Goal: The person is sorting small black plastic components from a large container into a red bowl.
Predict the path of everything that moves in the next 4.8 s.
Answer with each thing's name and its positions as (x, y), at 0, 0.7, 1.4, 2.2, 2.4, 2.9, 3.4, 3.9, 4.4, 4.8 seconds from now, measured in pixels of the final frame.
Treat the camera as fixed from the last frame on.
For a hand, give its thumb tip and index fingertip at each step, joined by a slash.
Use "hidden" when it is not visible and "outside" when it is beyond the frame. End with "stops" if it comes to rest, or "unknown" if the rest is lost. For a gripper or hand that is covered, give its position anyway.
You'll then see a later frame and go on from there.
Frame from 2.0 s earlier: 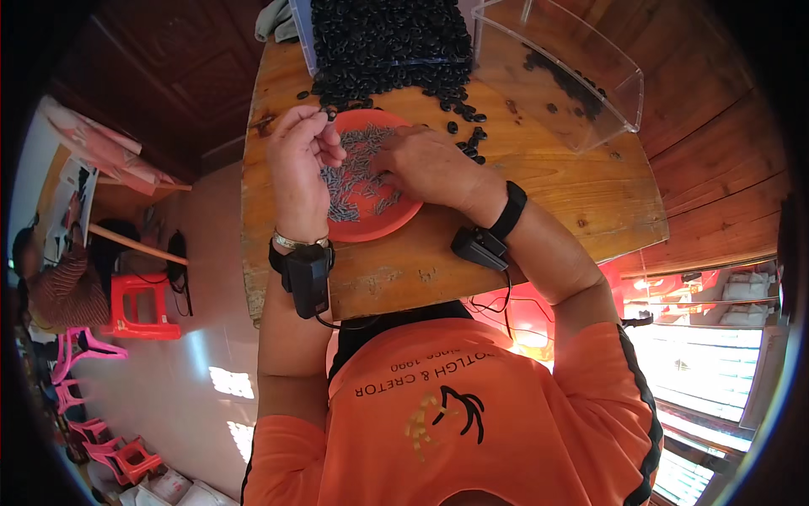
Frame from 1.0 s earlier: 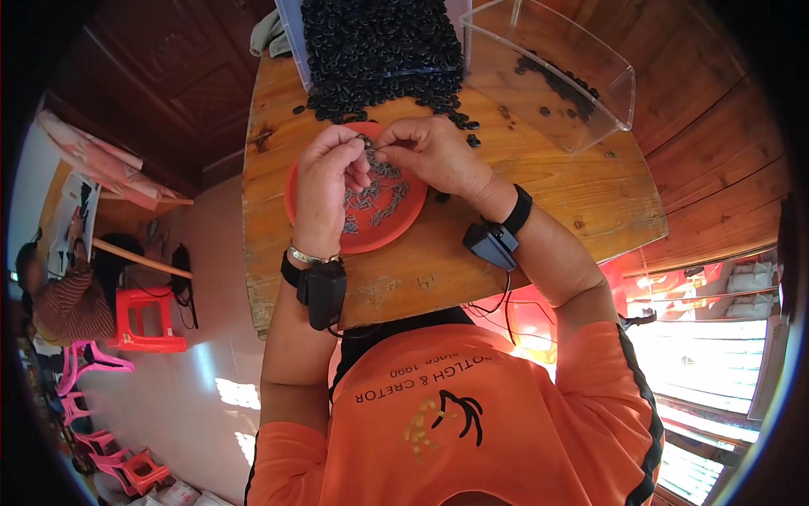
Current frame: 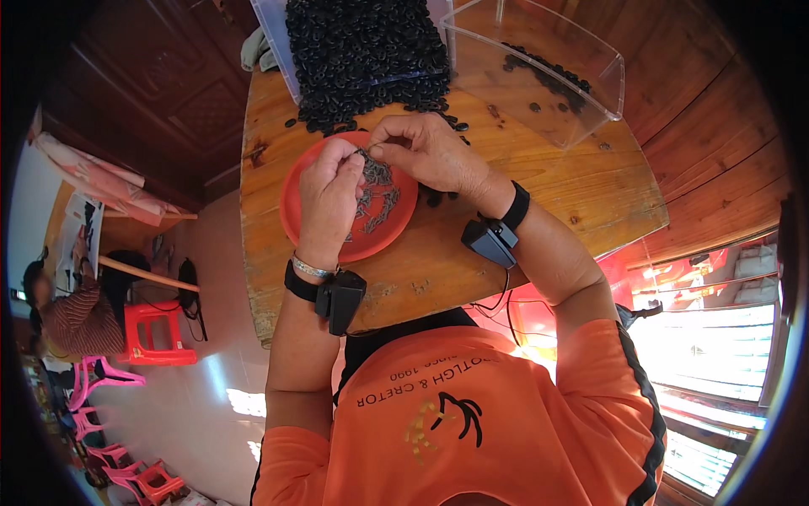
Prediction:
small black plastic insert: (359, 154) (360, 154) (344, 154) (352, 153) (351, 152) (355, 156) (346, 154) stops
black oval plastic shell: hidden hidden hidden (389, 133) (377, 145) (368, 163) (367, 166) (362, 161) stops
left hand: (358, 158)/(362, 163) (361, 158)/(369, 164) (334, 155)/(342, 158) (344, 155)/(351, 160) (344, 153)/(351, 157) (345, 155)/(355, 162) (334, 154)/(341, 157) (335, 154)/(342, 157) (335, 155)/(341, 157) (328, 154)/(337, 154)
right hand: (378, 152)/(378, 151) (374, 156)/(377, 157) (472, 131)/(470, 122) (397, 134)/(388, 126) (387, 145)/(376, 136) (375, 174)/(361, 163) (374, 170)/(358, 161) (368, 167)/(360, 162) (369, 155)/(359, 147) (371, 163)/(366, 158)

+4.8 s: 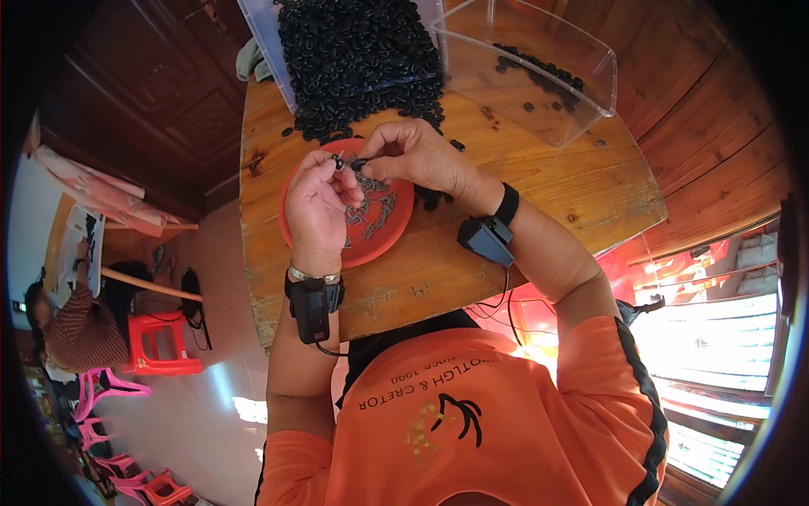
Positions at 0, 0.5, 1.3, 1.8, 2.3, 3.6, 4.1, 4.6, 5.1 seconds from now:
small black plastic insert: (338, 162) (353, 162) (358, 162) (355, 162) (361, 164) hidden hidden hidden hidden
black oval plastic shell: (358, 164) (368, 147) (363, 154) (356, 156) (364, 159) hidden hidden hidden hidden
left hand: (324, 162)/(333, 161) (349, 165)/(354, 169) (360, 168)/(365, 179) (353, 166)/(365, 178) (358, 167)/(369, 175) (342, 166)/(360, 170) (351, 164)/(368, 168) stops
right hand: (366, 170)/(362, 164) (374, 141)/(369, 149) (368, 150)/(365, 154) (369, 170)/(354, 146) (375, 174)/(360, 148) (368, 185)/(359, 171) (528, 36)/(539, 17) (425, 119)/(424, 114) (444, 120)/(439, 114)

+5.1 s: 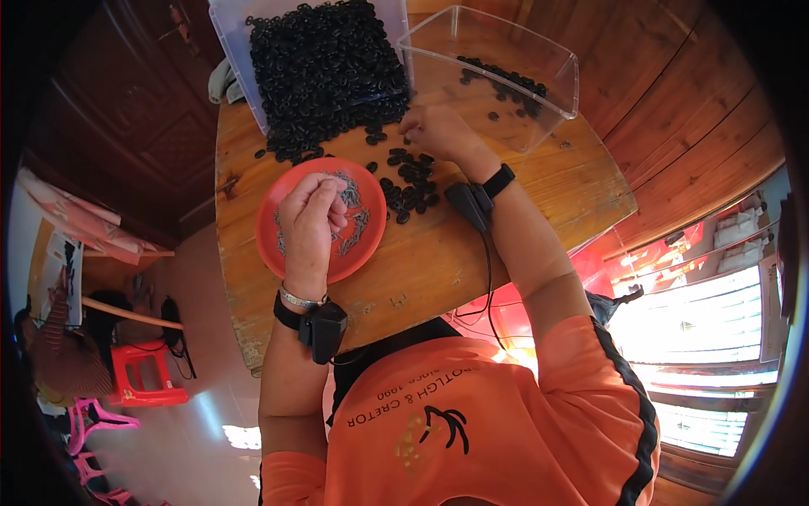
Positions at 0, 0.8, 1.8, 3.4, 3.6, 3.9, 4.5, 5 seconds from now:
small black plastic insert: hidden (368, 146) (330, 183) hidden hidden (329, 178) (323, 174) (276, 172)
left hand: (328, 181)/(344, 188) (327, 181)/(343, 187) (316, 182)/(330, 192) (300, 177)/(310, 184) (298, 176)/(309, 182) (324, 183)/(331, 190) (318, 176)/(329, 182) (264, 169)/(276, 171)
right hand: (411, 135)/(406, 130) (371, 148)/(368, 145) (340, 182)/(330, 175) (356, 207)/(353, 203) (347, 201)/(344, 197) (341, 180)/(336, 179) (331, 178)/(330, 176) (333, 191)/(327, 183)

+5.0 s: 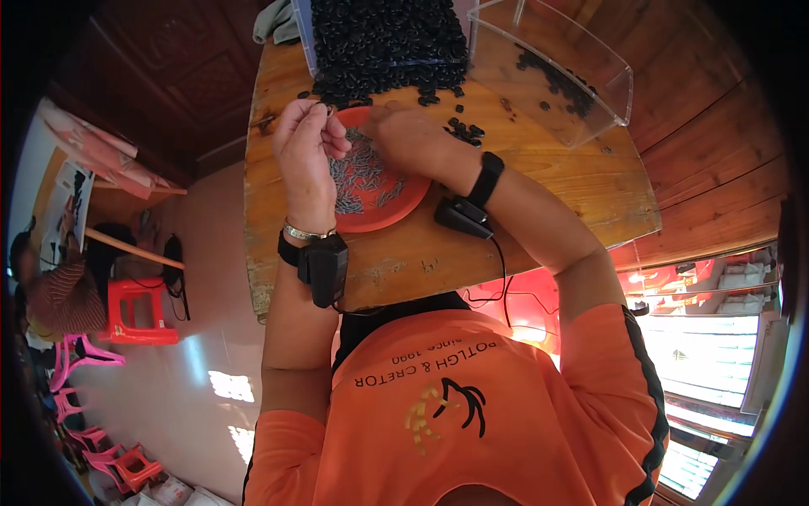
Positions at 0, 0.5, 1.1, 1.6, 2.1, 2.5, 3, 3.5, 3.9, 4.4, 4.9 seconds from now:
small black plastic insert: (329, 110) (328, 106) (329, 108) (364, 120) (371, 124) stops
small metal spring: hidden hidden (361, 146) (383, 108) (381, 121) (380, 124) (383, 125) (378, 127) (379, 124) hidden hidden
left hand: (317, 104)/(329, 110) (325, 106)/(333, 111) (328, 109)/(336, 113) (364, 123)/(369, 131) (370, 128)/(373, 135) (372, 132)/(368, 134) (372, 134)/(370, 137) stops
right hand: (376, 145)/(371, 136) (377, 162)/(370, 155) (368, 147)/(367, 147) (390, 110)/(390, 114) (393, 121)/(393, 118) (393, 126)/(394, 120) (397, 125)/(398, 121) (388, 129)/(391, 122) (395, 123)/(399, 124) (450, 130)/(458, 123) (443, 136)/(444, 127)

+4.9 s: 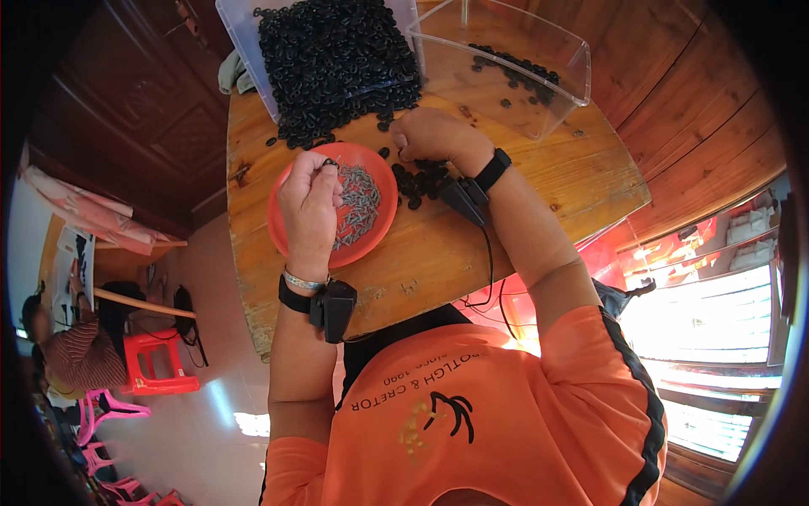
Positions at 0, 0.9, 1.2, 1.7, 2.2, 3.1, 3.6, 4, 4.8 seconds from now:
black oval plastic shell: hidden (336, 151) (332, 156) (333, 168) (334, 153) (328, 160) stops
left hand: (330, 168)/(335, 172) (323, 168)/(332, 169) (320, 168)/(327, 169) (310, 166)/(319, 167) (311, 168)/(319, 170) (323, 171)/(328, 174) stops
right hand: (410, 156)/(409, 147) (348, 150)/(340, 141) (344, 160)/(335, 146) (340, 178)/(324, 165) (338, 155)/(333, 151) (338, 163)/(328, 154) (337, 172)/(325, 157) (335, 174)/(322, 156) (334, 157)/(326, 151)

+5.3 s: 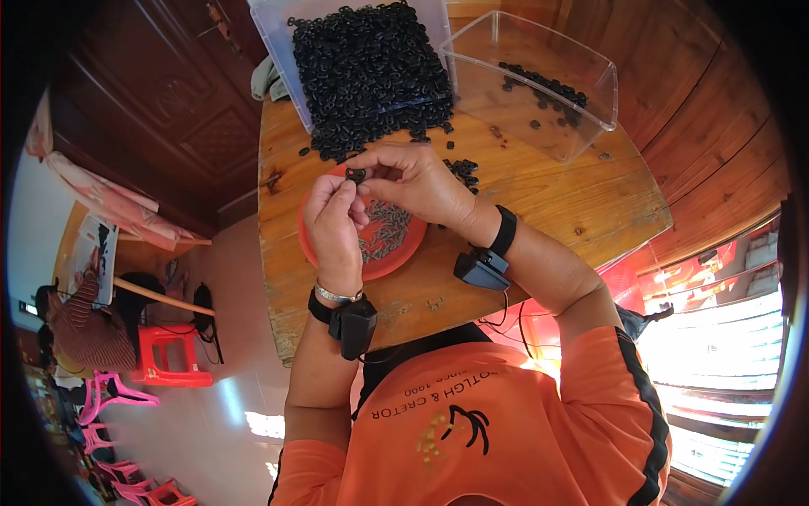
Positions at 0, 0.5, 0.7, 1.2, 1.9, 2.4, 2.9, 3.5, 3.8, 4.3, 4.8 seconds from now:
right hand: (368, 185)/(353, 169) (366, 189)/(352, 167) (365, 190)/(350, 168) (368, 189)/(350, 162) (367, 188)/(350, 162) (365, 196)/(348, 173) (366, 192)/(351, 169) (366, 190)/(352, 170) (366, 189)/(355, 176) (393, 137)/(385, 120) (447, 118)/(449, 110)

